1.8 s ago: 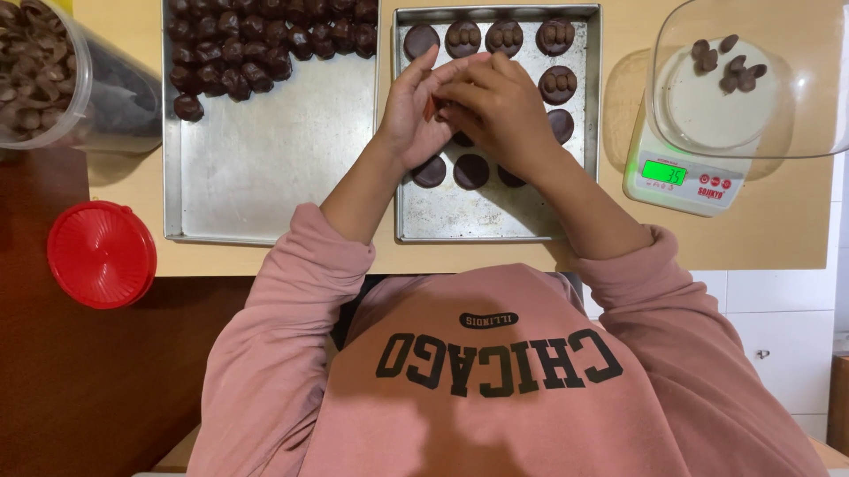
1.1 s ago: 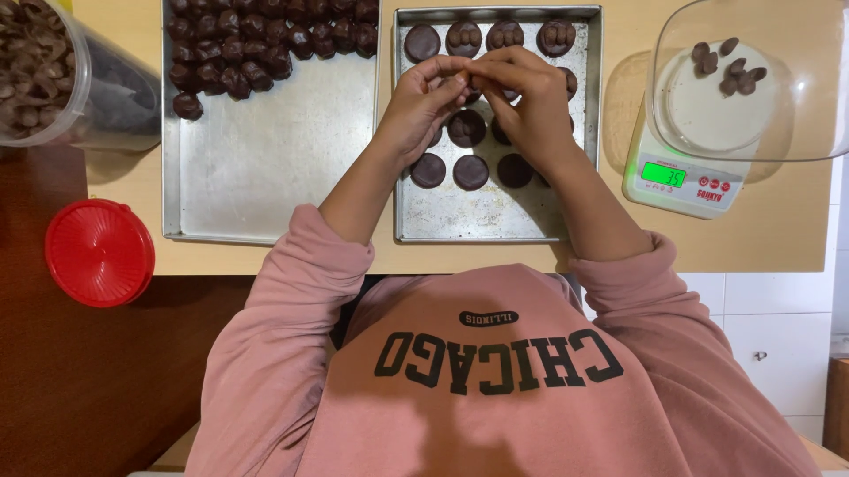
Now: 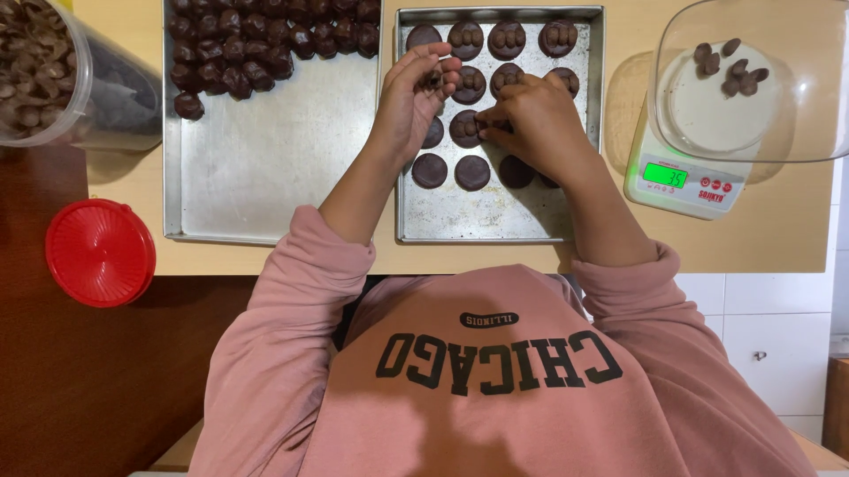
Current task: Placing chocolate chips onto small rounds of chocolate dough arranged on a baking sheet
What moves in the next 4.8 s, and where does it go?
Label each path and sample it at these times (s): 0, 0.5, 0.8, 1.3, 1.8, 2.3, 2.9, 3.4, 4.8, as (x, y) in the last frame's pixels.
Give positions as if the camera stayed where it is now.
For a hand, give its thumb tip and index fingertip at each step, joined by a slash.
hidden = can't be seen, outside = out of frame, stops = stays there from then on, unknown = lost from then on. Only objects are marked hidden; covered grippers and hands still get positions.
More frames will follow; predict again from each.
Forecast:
handful of chocolate chips: (432, 80) (432, 80) (433, 80) (433, 79) (456, 88) hidden hidden hidden (465, 79)
left hand: (435, 61)/(448, 49) (435, 62)/(449, 49) (435, 61)/(449, 49) (435, 61)/(448, 49) (449, 58)/(484, 54) (458, 70)/(481, 61) (461, 80)/(478, 65) (463, 73)/(496, 74) (463, 68)/(472, 61)
right hand: (484, 135)/(484, 124) (486, 130)/(485, 124) (489, 128)/(485, 126) (466, 151)/(462, 109) (464, 103)/(461, 63) (684, 69)/(687, 50) (741, 77)/(749, 61) (652, 59)/(661, 35) (470, 81)/(471, 74)

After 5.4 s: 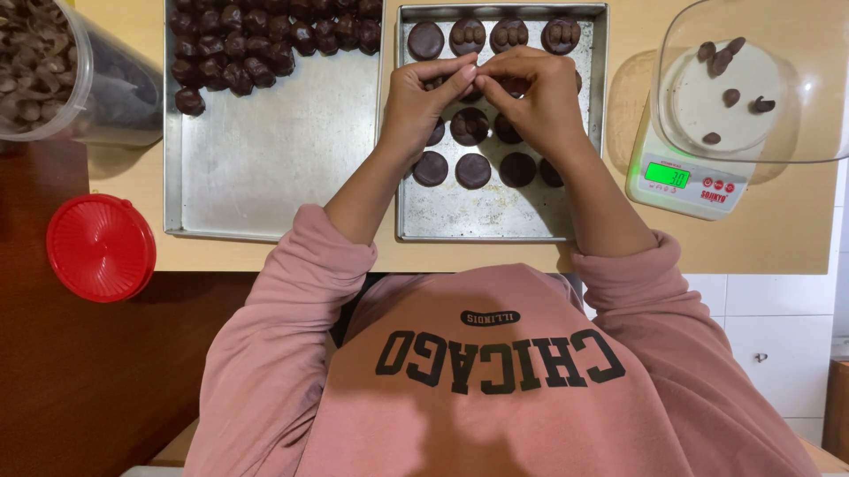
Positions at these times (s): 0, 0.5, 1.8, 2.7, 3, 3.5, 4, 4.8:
left hand: (475, 72)/(478, 55) (476, 75)/(480, 62) (482, 80)/(486, 68) stops

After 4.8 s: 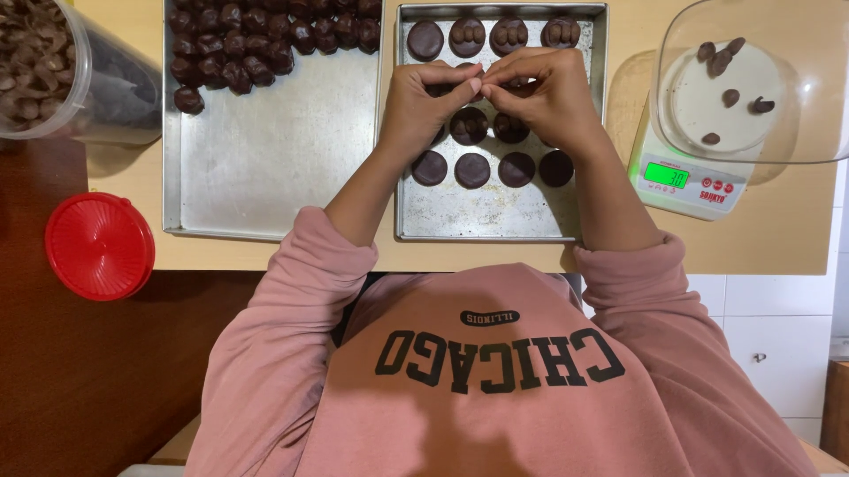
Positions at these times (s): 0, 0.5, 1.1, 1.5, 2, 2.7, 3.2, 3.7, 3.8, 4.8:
handful of chocolate chips: (480, 82) (481, 82) (481, 81) (467, 69) (467, 78) (361, 42) (369, 44) (375, 47) (378, 47) hidden
oval chocolate chip: hidden hidden hidden (495, 62) (481, 70) (428, 116) (417, 127) stops
left hand: (483, 83)/(484, 69) (484, 81)/(484, 68) (481, 81)/(484, 66) (463, 63)/(472, 47) (471, 72)/(477, 68) (348, 16)/(368, 16) (352, 16)/(374, 15) (361, 21)/(382, 18) (364, 20)/(386, 18) (455, 62)/(464, 40)
right hand: (477, 88)/(479, 83) (480, 86)/(481, 83) (484, 86)/(485, 84) (496, 66)/(506, 67) (483, 67)/(473, 49) (427, 127)/(424, 107) (419, 134)/(417, 121) (422, 128)/(417, 121) (422, 128)/(417, 124) (462, 60)/(454, 43)

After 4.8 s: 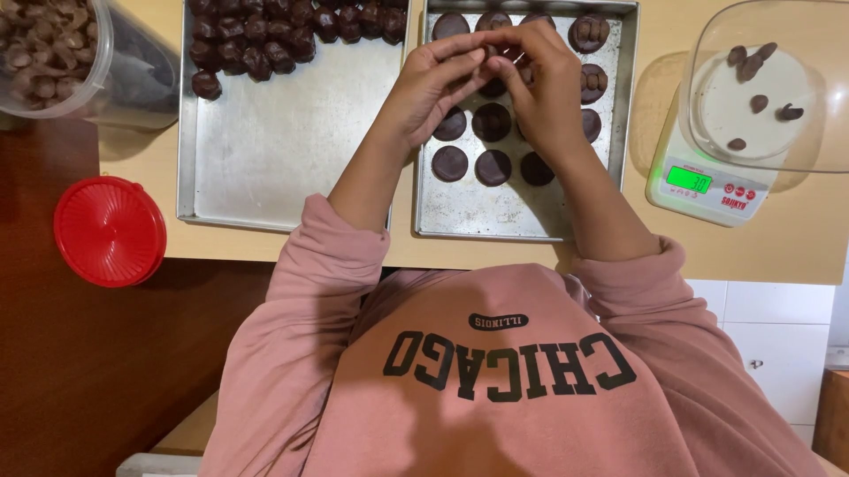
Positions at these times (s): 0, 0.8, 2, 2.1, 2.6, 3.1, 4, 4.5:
handful of chocolate chips: hidden (414, 44) (459, 69) (449, 64) (413, 43) (415, 44) (427, 62) (427, 59)
oval chocolate chip: (490, 53) (448, 120) stops
oval chocolate chip: hidden hidden (474, 68) (480, 64) (460, 118) (460, 118) (454, 122) (454, 122)
left hand: (484, 59)/(493, 36) (412, 17)/(431, 1) (446, 25)/(485, 20) (442, 24)/(479, 17) (397, 15)/outside (399, 16)/outside (428, 36)/(450, 21) (428, 32)/(452, 18)
right hand: (491, 56)/(484, 39) (450, 128)/(449, 115) (475, 71)/(475, 60) (477, 68)/(482, 55) (457, 123)/(458, 110) (455, 125)/(459, 112) (759, 104)/(786, 85) (769, 78)/(756, 51)

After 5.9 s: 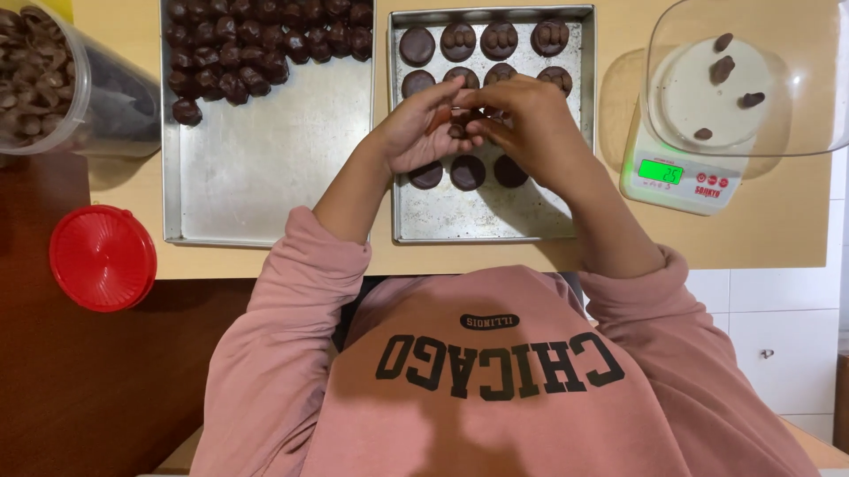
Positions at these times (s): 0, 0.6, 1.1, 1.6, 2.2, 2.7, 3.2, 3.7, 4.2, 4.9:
handful of chocolate chips: (460, 126) (441, 99) (440, 98) (440, 98) (442, 97) (463, 117) (457, 110) hidden hidden hidden
oval chocolate chip: (470, 115) (545, 121) (536, 129) (542, 127) (542, 126) hidden hidden hidden (542, 128) (542, 128)
oval chocolate chip: hidden hidden hidden hidden hidden hidden (477, 115) (516, 106) (555, 126) (556, 126)
left hand: (464, 80)/(485, 105) (445, 72)/(471, 73) (444, 71)/(470, 70) (443, 70)/(469, 69) (443, 72)/(469, 69) (457, 84)/(492, 77) (477, 118)/(492, 97) (477, 94)/(495, 96) (469, 86)/(487, 82) (467, 85)/(486, 81)
right hand: (471, 127)/(458, 101) (550, 126)/(544, 111) (537, 131)/(540, 122) (549, 128)/(544, 120) (548, 129)/(541, 121) (466, 127)/(462, 106) (474, 122)/(480, 117) (508, 115)/(515, 98) (559, 132)/(560, 116) (560, 132)/(559, 121)

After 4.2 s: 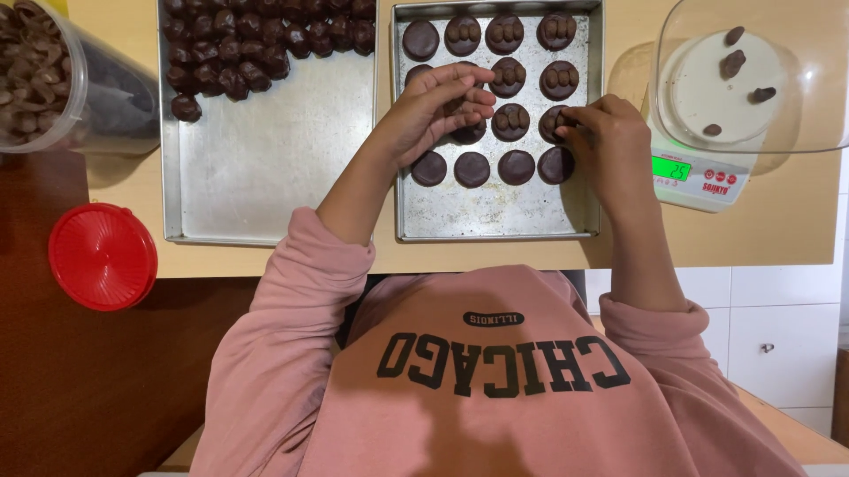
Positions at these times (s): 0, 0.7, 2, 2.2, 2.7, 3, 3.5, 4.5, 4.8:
oval chocolate chip: hidden hidden (549, 99) (578, 120) (571, 119) (570, 120) stops
clump of chocolate chips: (732, 64) (732, 64) (732, 64) (732, 64) (732, 64) (732, 64) (732, 64) (742, 43) (759, 20)
left hand: (474, 82)/(492, 78) (472, 82)/(491, 77) (460, 65)/(505, 72) (452, 60)/(498, 63) (457, 66)/(499, 65) (457, 66)/(496, 64) stops
right hand: (564, 128)/(565, 112) (565, 129)/(564, 117) (551, 105)/(553, 97) (602, 121)/(584, 122) (587, 119)/(569, 114) (587, 125)/(572, 117) (582, 127)/(569, 119) (736, 41)/(734, 31) (761, 32)/(742, 22)

